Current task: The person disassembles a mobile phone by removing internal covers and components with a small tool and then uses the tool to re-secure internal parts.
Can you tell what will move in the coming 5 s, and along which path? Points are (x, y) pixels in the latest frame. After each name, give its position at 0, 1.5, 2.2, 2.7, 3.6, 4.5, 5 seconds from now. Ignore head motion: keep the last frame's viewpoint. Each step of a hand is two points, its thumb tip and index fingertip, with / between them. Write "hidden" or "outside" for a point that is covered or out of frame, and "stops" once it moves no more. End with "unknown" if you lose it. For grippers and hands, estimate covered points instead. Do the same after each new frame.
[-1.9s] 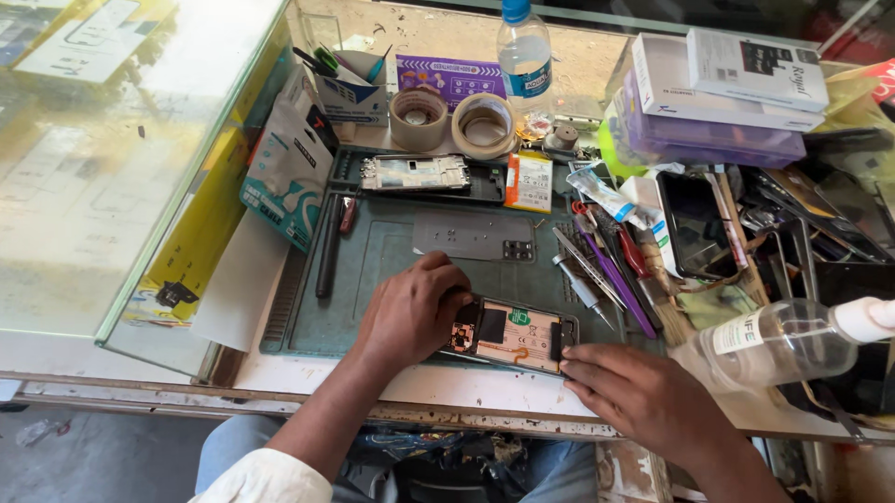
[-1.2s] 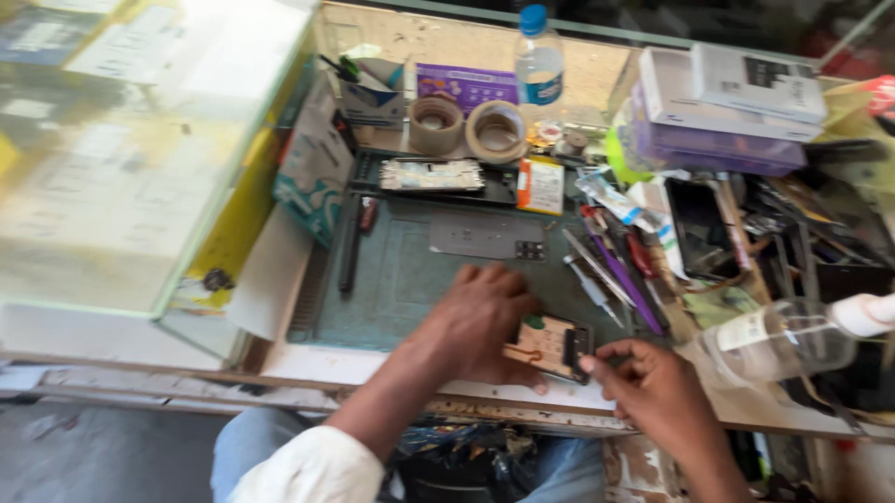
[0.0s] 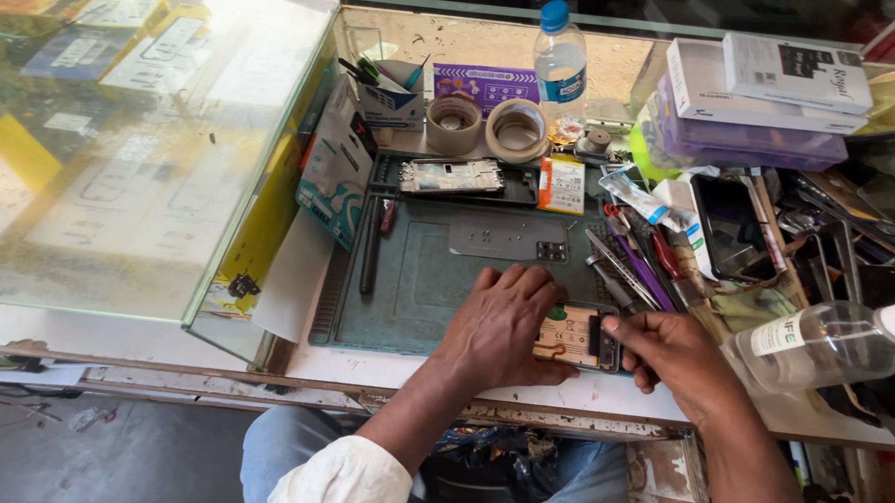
opened phone body with battery: (562, 335) (579, 330) (599, 328) (597, 327) (559, 336) (551, 342) (551, 341)
hollow phone mid-frame: (559, 359) (584, 343) (601, 331) (601, 337) (560, 361) (549, 365) (546, 365)
left hand: (565, 379)/(558, 294) (573, 358)/(537, 321) (584, 336)/(546, 313) (584, 348)/(546, 318) (561, 378)/(553, 299) (519, 382)/(555, 302) (521, 380)/(553, 299)
right hand: (614, 326)/(618, 347) (619, 359)/(614, 335) (622, 346)/(622, 323) (625, 349)/(628, 328) (602, 380)/(608, 365) (591, 387)/(600, 368) (582, 389)/(589, 361)

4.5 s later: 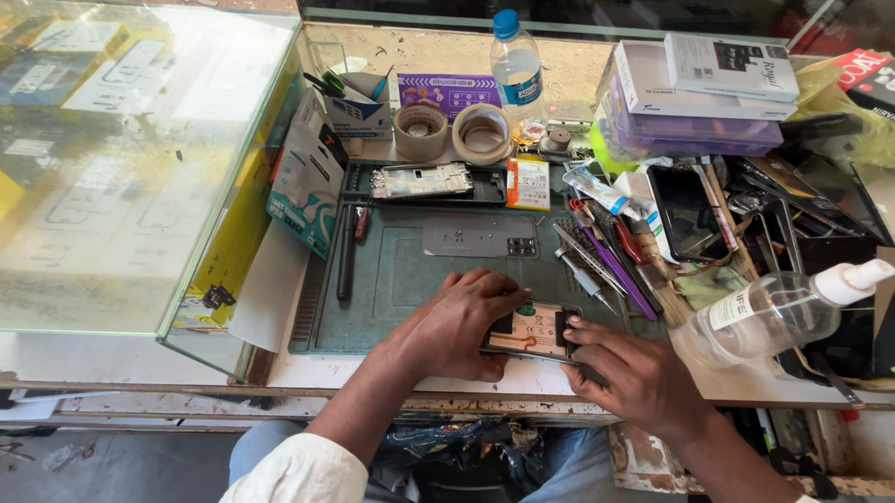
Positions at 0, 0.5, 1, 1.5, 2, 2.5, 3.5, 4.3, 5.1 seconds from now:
hollow phone mid-frame: (526, 352) (524, 352) (526, 351) (527, 351) (526, 349) (517, 345) (521, 384) (513, 389) (517, 380)
black motherboard cover plate: hidden hidden hidden hidden (495, 323) (480, 319) (481, 311) stops
left hand: (497, 370)/(528, 291) (499, 368)/(526, 289) (499, 370)/(525, 292) (493, 369)/(528, 284) (500, 371)/(532, 269) (467, 366)/(466, 273) (446, 388)/(457, 361) (473, 434)/(455, 363) (464, 414)/(455, 397)
right hand: (567, 371)/(575, 352) (559, 374)/(563, 346) (558, 386)/(565, 362) (560, 377)/(566, 357) (552, 369)/(562, 293) (552, 375)/(561, 297) (562, 422)/(567, 372) (583, 419)/(579, 359) (563, 361)/(556, 285)

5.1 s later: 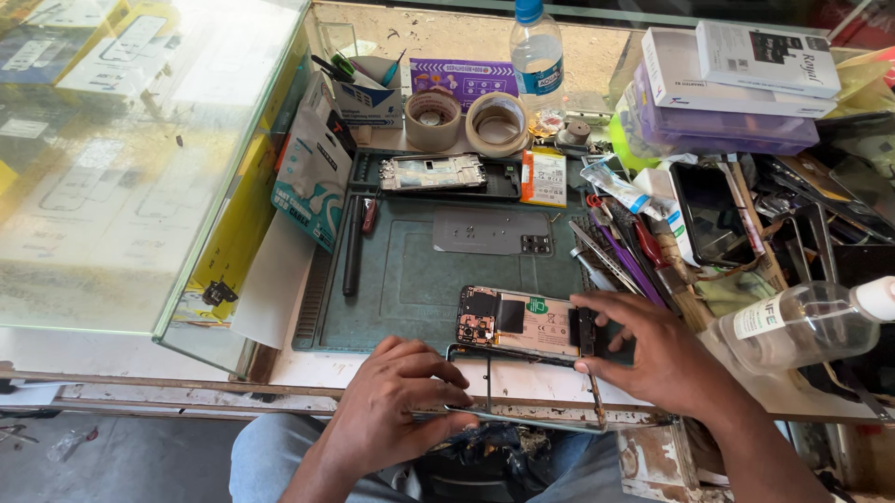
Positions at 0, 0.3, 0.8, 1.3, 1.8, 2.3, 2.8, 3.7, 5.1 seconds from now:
opened phone body with battery: (524, 323) (523, 310) (520, 301) (514, 293) stops
hollow phone mid-frame: (524, 388) (523, 373) (523, 359) stops
black motherboard cover plate: (488, 314) (486, 303) (483, 295) (477, 293) (473, 292) (540, 221) (556, 196) (454, 183) (395, 187)
thin metal pry tool: hidden hidden hidden hidden hidden hidden hidden (617, 195) (643, 216)
left hand: (470, 425)/(461, 407) (474, 408)/(466, 389) (471, 394)/(469, 375) (468, 395)/(464, 358) (472, 401)/(456, 345) (442, 309)/(441, 300) (456, 239)/(444, 219) (454, 194)/(457, 176) (422, 206)/(407, 198)
right hand: (573, 370)/(568, 290) (572, 355)/(569, 279) (571, 338)/(558, 276) (516, 304)/(514, 276) (492, 296)/(507, 281) (561, 222)/(567, 202) (579, 203)/(587, 179) (612, 200)/(613, 176) (634, 236)/(649, 235)

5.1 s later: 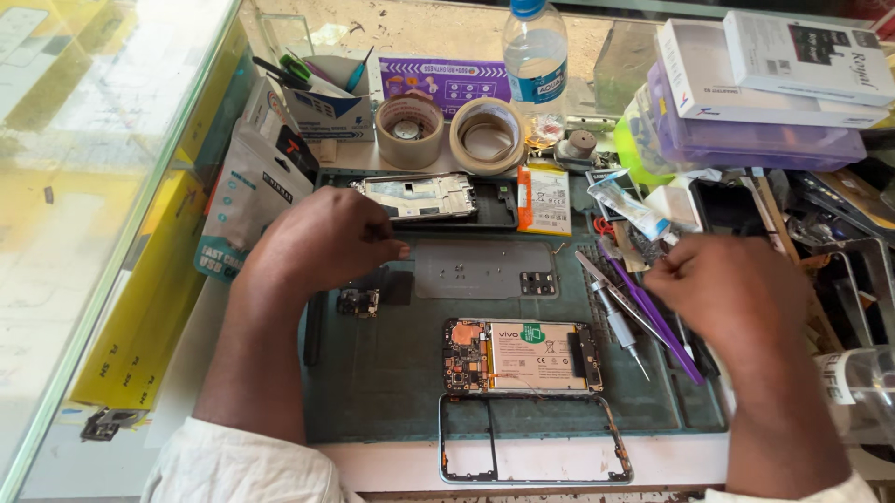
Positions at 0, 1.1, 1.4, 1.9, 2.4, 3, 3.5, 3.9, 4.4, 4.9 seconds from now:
thin metal pry tool: (663, 254) (606, 237) (605, 237) (607, 237) (620, 234) (625, 234) (623, 237) (627, 240) (635, 246) (630, 227)
left hand: (402, 252)/(383, 240) (427, 259)/(414, 247) (461, 262)/(457, 246) (490, 256)/(488, 243) (495, 254)/(504, 246) (494, 254)/(503, 250) (497, 258)/(504, 254) (496, 265)/(502, 263) (499, 264)/(503, 264) (497, 264)/(504, 270)
right hand: (652, 278)/(669, 276) (592, 247)/(613, 231) (610, 238)/(635, 224) (614, 238)/(644, 223) (631, 232)/(656, 219) (632, 233)/(661, 225) (629, 236)/(658, 227) (629, 239)/(661, 228) (634, 246)/(660, 235) (631, 223)/(648, 217)

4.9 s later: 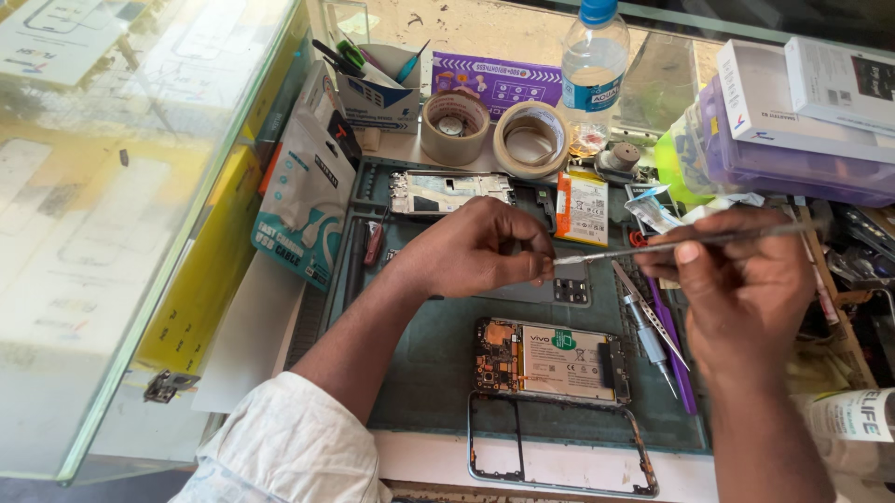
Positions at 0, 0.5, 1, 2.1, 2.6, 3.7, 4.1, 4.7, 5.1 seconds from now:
left hand: (538, 268)/(543, 274) (535, 285)/(537, 279) (531, 270)/(541, 272) (535, 256)/(542, 261) (539, 261)/(544, 264) (541, 268)/(549, 273) (536, 288)/(546, 281) (533, 280)/(545, 279) (527, 275)/(540, 269)
right hand: (683, 239)/(700, 235) (640, 243)/(645, 224) (648, 248)/(655, 239) (652, 245)/(662, 239) (652, 247)/(661, 241) (655, 253)/(661, 238) stops

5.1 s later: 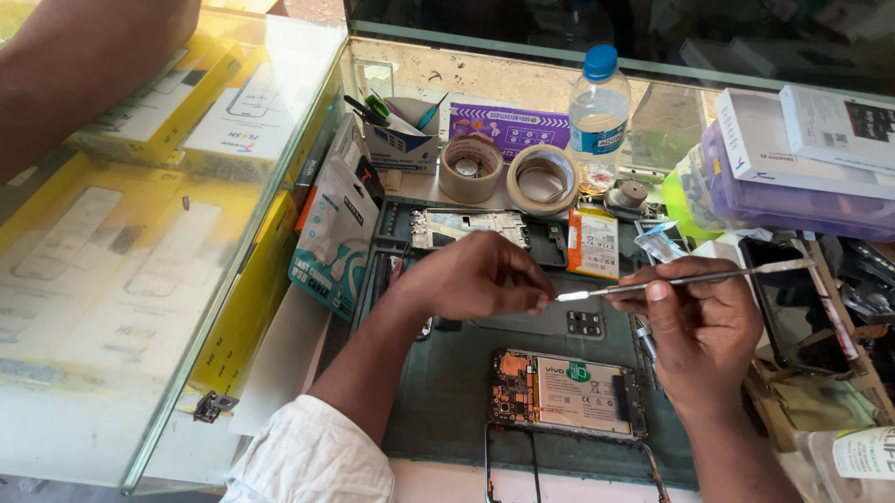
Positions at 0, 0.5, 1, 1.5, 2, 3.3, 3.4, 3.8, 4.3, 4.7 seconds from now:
thin metal pry tool: (684, 281) (631, 307) (562, 331) (561, 331) (561, 331) (552, 330) (551, 330) (577, 306) (570, 289) (567, 291)
left hand: (536, 303)/(548, 297) (487, 344)/(477, 332) (485, 358)/(475, 346) (482, 363)/(469, 346) (485, 362)/(470, 348) (485, 360)/(472, 347) (485, 360)/(472, 347) (488, 360)/(477, 346) stops
right hand: (656, 284)/(665, 271) (595, 320)/(596, 295) (541, 351)/(537, 322) (541, 349)/(537, 321) (540, 348)/(537, 319) (534, 349)/(528, 323) (534, 349)/(531, 328) (557, 325)/(554, 302) (555, 308)/(552, 295) (549, 311)/(548, 300)

